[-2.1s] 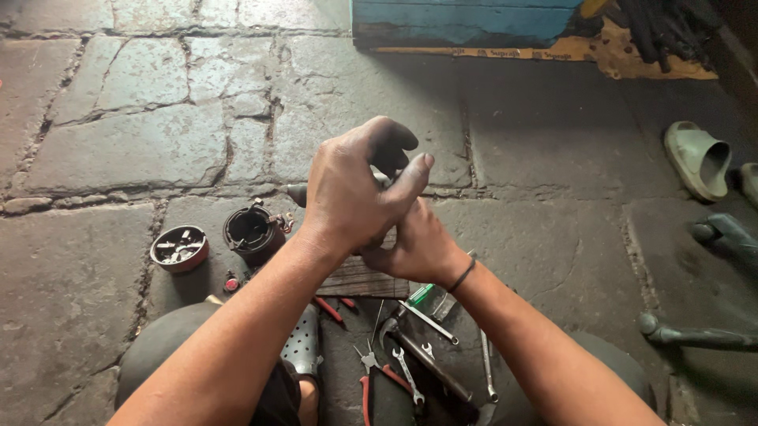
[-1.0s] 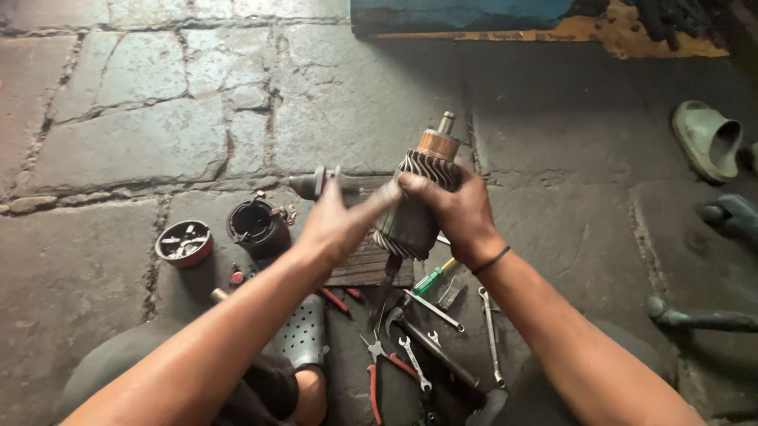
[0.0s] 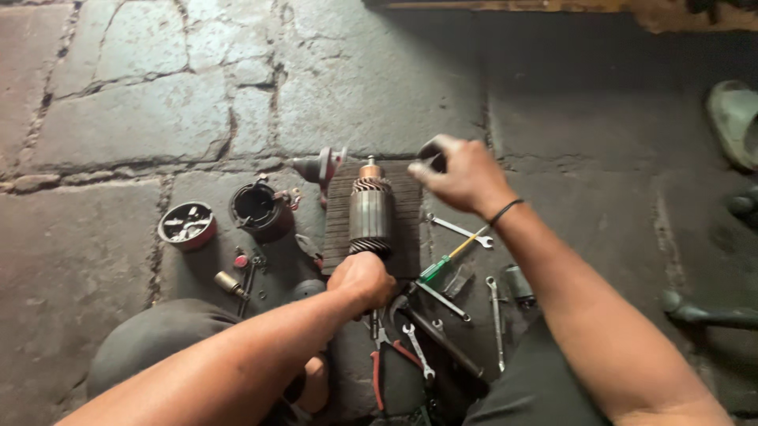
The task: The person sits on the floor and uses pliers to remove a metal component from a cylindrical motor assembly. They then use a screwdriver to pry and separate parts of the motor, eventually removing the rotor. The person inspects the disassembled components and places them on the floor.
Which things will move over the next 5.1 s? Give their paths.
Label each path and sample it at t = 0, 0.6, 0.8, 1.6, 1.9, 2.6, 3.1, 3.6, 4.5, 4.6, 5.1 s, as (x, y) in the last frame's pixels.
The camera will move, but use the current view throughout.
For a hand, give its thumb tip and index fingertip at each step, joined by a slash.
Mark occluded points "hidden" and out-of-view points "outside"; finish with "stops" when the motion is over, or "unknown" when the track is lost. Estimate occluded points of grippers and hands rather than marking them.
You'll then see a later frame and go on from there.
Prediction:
motor armature with copper commutator: (371, 217) (372, 205) (375, 204) (432, 283) (432, 283) (432, 283) (432, 283) (432, 283) (373, 208) (372, 208) (385, 212)
left hand: (372, 297)/(367, 295) (384, 269)/(361, 262) (390, 270)/(358, 257) outside/(456, 152) (504, 331)/(395, 136) (462, 300)/(391, 119) (480, 281)/(454, 83) (509, 239)/(546, 35) (413, 203)/(396, 170) (409, 203)/(394, 176) (397, 208)/(387, 168)
right hand: (414, 166)/(427, 155) (426, 250)/(436, 220) (423, 252)/(433, 221) (445, 237)/(456, 202) (464, 220)/(474, 186) (452, 241)/(457, 209) (432, 256)/(439, 225) (429, 268)/(435, 237) (395, 238)/(414, 207) (392, 241)/(413, 206) (404, 228)/(426, 197)

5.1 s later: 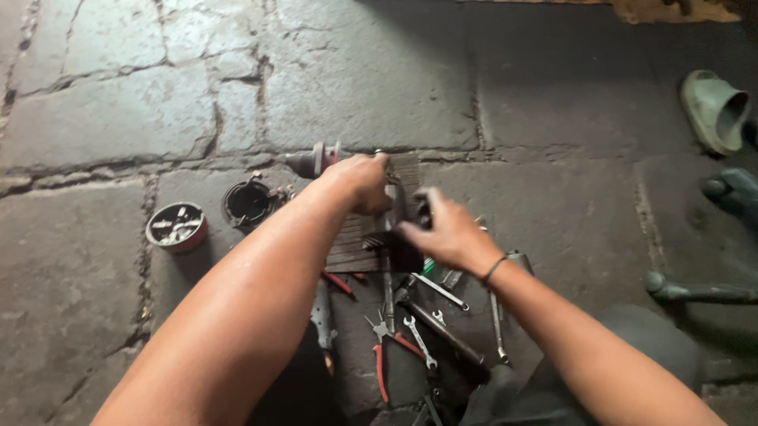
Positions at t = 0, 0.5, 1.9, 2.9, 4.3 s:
motor armature with copper commutator: (386, 213) (388, 207) (396, 197) (401, 198) (399, 189)
left hand: (391, 204)/(378, 164) (372, 201)/(370, 160) (333, 166)/(338, 149) (326, 244)/(313, 228) (400, 191)/(353, 160)
right hand: (400, 225)/(419, 193) (384, 262)/(369, 279) (438, 246)/(437, 235) (403, 223)/(428, 190) (436, 267)/(439, 259)

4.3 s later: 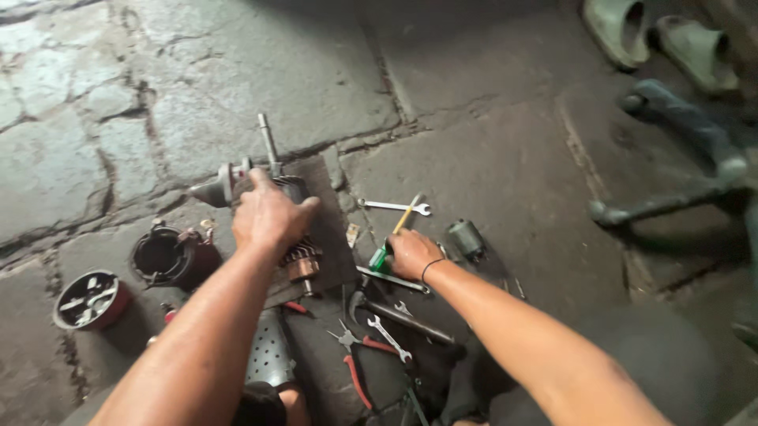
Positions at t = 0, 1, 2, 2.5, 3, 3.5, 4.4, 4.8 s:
motor armature with copper commutator: (290, 219) (281, 225) (274, 218) (275, 220) (274, 214) (272, 214) (267, 217) (279, 212)
short flat hacksaw blade piece: (352, 235) (351, 254) (385, 196) (385, 220) (373, 253) (356, 258) (305, 272) (305, 272)
left hand: (318, 201)/(259, 180) (304, 208)/(250, 200) (297, 198)/(240, 190) (295, 196)/(229, 186) (315, 218)/(220, 186) (308, 225)/(218, 203) (310, 224)/(216, 208) (282, 202)/(229, 203)
right hand: (391, 258)/(393, 249) (367, 262)/(362, 258) (404, 211)/(393, 186) (408, 218)/(393, 194) (405, 233)/(398, 219) (386, 234)/(393, 219) (365, 254)/(364, 236) (326, 260)/(343, 265)

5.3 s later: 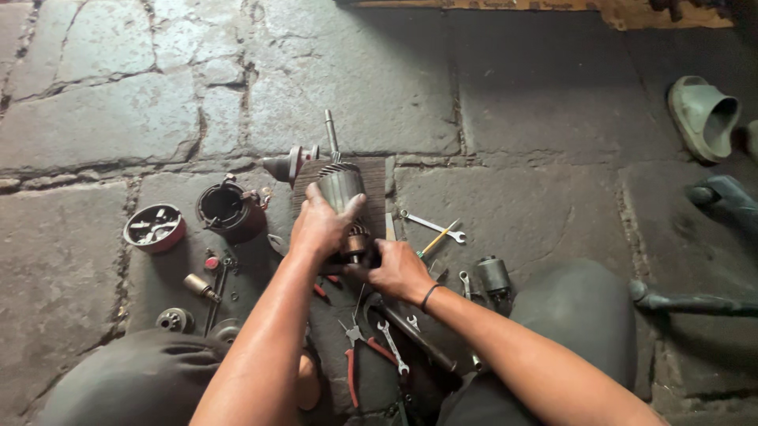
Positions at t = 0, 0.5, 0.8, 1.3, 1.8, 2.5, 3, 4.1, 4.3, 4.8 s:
motor armature with copper commutator: (345, 199) (337, 202) (350, 205) (350, 204) (345, 211) (345, 214) stops
left hand: (361, 197)/(313, 187) (349, 204)/(305, 173) (328, 224)/(329, 182) (344, 234)/(342, 164) (313, 229)/(321, 168) (317, 224)/(312, 196) (318, 230)/(310, 194) (329, 240)/(314, 195) stops
right hand: (348, 272)/(368, 260) (375, 261)/(385, 246) (372, 259)/(392, 230) (366, 251)/(390, 238) (388, 245)/(389, 209) (391, 227)/(389, 200) (390, 223)/(387, 208) (487, 160)/(480, 188) (473, 174)/(463, 192) (409, 220)/(411, 215)

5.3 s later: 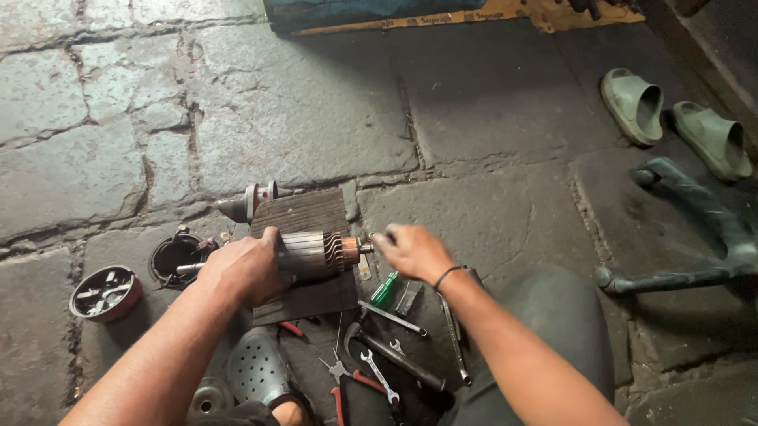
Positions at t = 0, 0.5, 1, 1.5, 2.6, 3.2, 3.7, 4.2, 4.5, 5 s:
left hand: (289, 281)/(266, 243) (285, 284)/(265, 244) (303, 293)/(291, 234) (292, 291)/(280, 234) (279, 288)/(258, 257) stops
right hand: (376, 236)/(392, 244) (441, 209)/(437, 250) (409, 274)/(417, 259) (412, 277)/(419, 259) (351, 296)/(335, 249) (335, 295)/(329, 256) (314, 299)/(312, 264) (310, 291)/(313, 259) (284, 309)/(282, 262) (325, 279)/(326, 255)

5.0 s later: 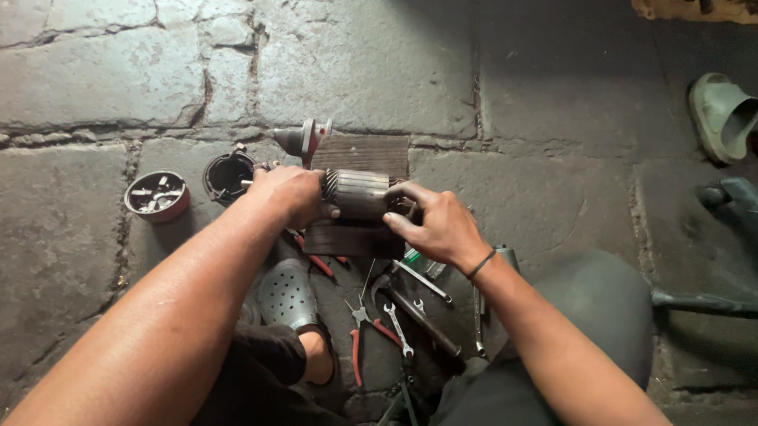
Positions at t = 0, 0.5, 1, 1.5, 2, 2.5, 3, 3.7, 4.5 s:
motor armature with copper commutator: (360, 194) (358, 195) (361, 192) (360, 198) (359, 195) (359, 194) (358, 196) (359, 182) (357, 174)
left hand: (337, 218)/(320, 188) (335, 220)/(318, 195) (334, 223)/(316, 198) (334, 226)/(319, 195) (333, 224)/(318, 194) (333, 222)/(315, 193) (331, 223)/(314, 199) (335, 186)/(315, 176) (339, 205)/(309, 211)
right hand: (386, 219)/(390, 195) (378, 216)/(385, 189) (344, 230)/(343, 190) (446, 199)/(456, 192) (436, 215)/(446, 200) (396, 216)/(415, 177) (399, 204)/(405, 184) (420, 194)/(421, 178) (419, 195)/(429, 169)

